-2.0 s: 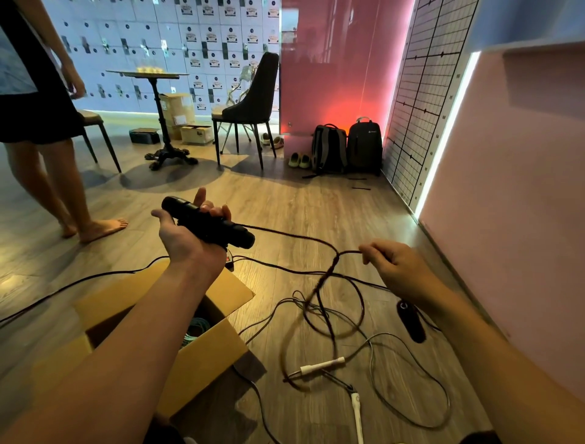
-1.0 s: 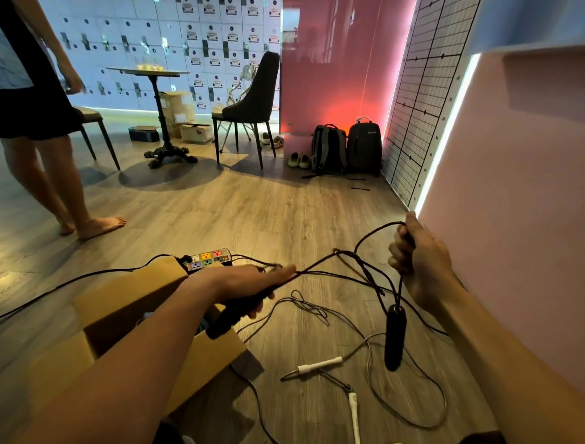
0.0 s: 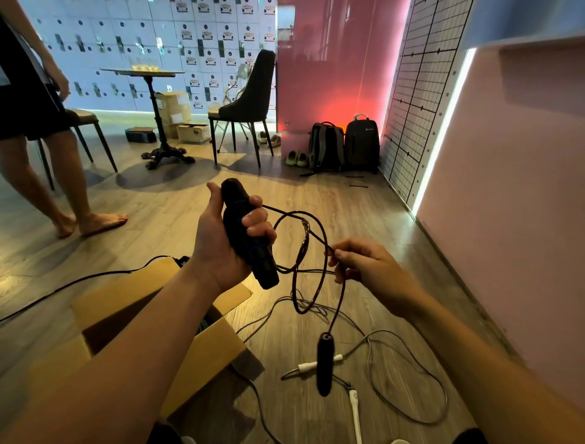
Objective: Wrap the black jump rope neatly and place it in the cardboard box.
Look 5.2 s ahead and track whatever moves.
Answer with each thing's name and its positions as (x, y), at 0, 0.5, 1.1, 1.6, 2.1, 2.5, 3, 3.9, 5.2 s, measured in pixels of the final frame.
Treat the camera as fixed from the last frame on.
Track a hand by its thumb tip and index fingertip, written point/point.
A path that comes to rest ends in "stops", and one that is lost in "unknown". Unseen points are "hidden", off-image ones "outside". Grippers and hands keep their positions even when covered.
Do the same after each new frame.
black jump rope: (245, 231) (229, 226) (191, 222) (176, 226) (225, 308) (253, 312) (263, 281) (235, 228) (287, 262)
left hand: (216, 179)/(256, 201) (188, 185)/(230, 192) (134, 210)/(178, 196) (125, 201)/(156, 204) (277, 307)/(253, 307) (299, 269)/(279, 327) (290, 232)/(294, 282) (207, 182)/(239, 194) (296, 202)/(313, 243)
right hand: (334, 251)/(322, 252) (326, 249)/(320, 257) (365, 235)/(363, 252) (361, 247)/(361, 264) (403, 221)/(397, 225) (433, 215)/(426, 247) (399, 235)/(385, 245) (370, 234)/(367, 256) (323, 242)/(329, 272)

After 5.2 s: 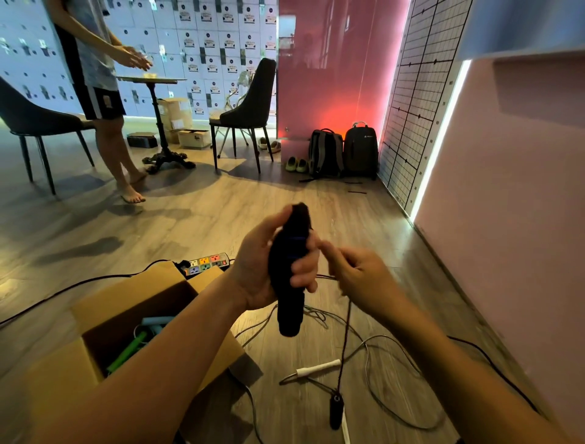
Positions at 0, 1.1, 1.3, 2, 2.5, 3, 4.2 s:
black jump rope: (287, 265) (306, 285) (291, 241) (235, 238) (305, 267) (302, 282) (318, 279)
left hand: (296, 208)/(311, 247) (330, 236)/(333, 293) (272, 188)/(316, 226) (230, 194)/(241, 211) (319, 221)/(328, 268) (319, 267)/(335, 274) (313, 252)/(313, 253)
right hand: (322, 246)/(327, 276) (337, 236)/(339, 257) (324, 245)/(330, 279) (318, 306)/(307, 263) (314, 272)/(322, 243) (308, 277)/(307, 245) (333, 224)/(326, 239)

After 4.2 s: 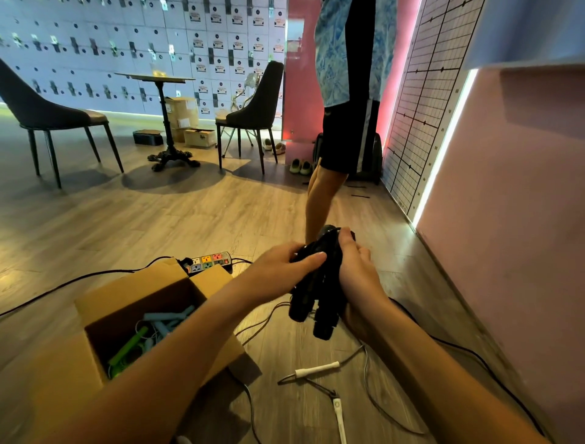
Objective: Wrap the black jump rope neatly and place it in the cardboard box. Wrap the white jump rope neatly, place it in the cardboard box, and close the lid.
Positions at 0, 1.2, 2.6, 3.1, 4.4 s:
black jump rope: (322, 279) (142, 326) (158, 346) (158, 346) hidden
white-handled jump rope with grey cord: (319, 369) (319, 369) (319, 369) (298, 344) (337, 240)
left hand: (318, 253)/(318, 253) (135, 320)/(130, 301) (225, 324)/(222, 323) (289, 380)/(290, 367) (315, 268)/(299, 279)
right hand: (339, 227)/(331, 241) (145, 307)/(145, 301) (258, 316)/(253, 318) (318, 377)/(313, 376) (309, 275)/(310, 269)

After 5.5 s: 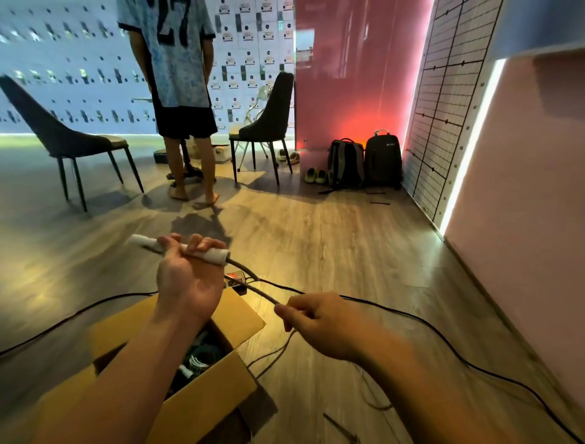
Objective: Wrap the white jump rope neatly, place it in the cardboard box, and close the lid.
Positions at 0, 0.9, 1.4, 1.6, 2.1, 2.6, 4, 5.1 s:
white-handled jump rope with grey cord: (197, 254) (314, 304) (229, 261) (205, 266) (240, 260) (270, 292) (239, 278) (191, 279)
left hand: (168, 232)/(180, 235) (331, 277)/(316, 319) (206, 220)/(218, 231) (174, 230)/(188, 238) (236, 234)/(242, 243) (283, 269)/(289, 280) (247, 254)/(259, 264) (167, 261)/(180, 259)
right hand: (277, 303)/(285, 327) (344, 266)/(372, 276) (306, 301)/(311, 326) (294, 322)/(296, 335) (308, 318)/(305, 320) (329, 286)/(330, 286) (302, 302)/(303, 309) (256, 352)/(267, 366)

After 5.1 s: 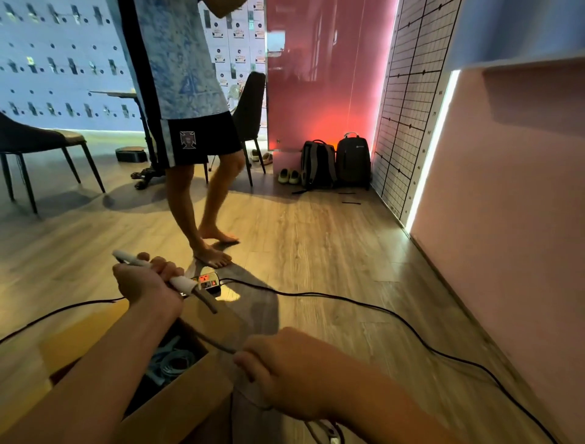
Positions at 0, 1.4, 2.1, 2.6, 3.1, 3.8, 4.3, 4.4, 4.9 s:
white-handled jump rope with grey cord: (165, 276) (272, 311) (188, 258) (280, 314) (215, 249) (254, 277) (266, 318) (265, 318) (237, 283)
left hand: (136, 262)/(150, 259) (291, 284)/(278, 315) (171, 226)/(188, 239) (299, 269)/(296, 317) (178, 219)/(205, 223) (286, 263)/(279, 294) (286, 276)/(277, 325) (284, 276)/(276, 322) (248, 240)/(252, 267)
right hand: (234, 348)/(245, 362) (305, 274)/(311, 244) (277, 301)/(279, 324) (313, 265)/(319, 271) (287, 293)/(291, 319) (270, 308)/(278, 309) (333, 272)/(331, 258) (340, 268)/(335, 255) (332, 268)/(326, 268)

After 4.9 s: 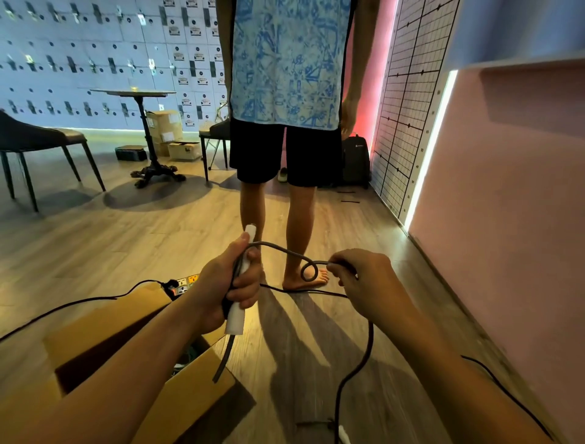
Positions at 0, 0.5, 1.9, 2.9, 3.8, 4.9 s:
white-handled jump rope with grey cord: (240, 276) (227, 276) (224, 254) (266, 283) (207, 259) (286, 297)
left hand: (251, 235)/(255, 261) (235, 240)/(239, 257) (212, 218)/(229, 234) (286, 261)/(286, 298) (167, 229)/(190, 232) (303, 260)/(302, 302)
right hand: (331, 262)/(325, 262) (321, 266)/(320, 269) (314, 267)/(305, 285) (310, 254)/(317, 258) (268, 308)/(272, 320) (325, 260)/(336, 258)

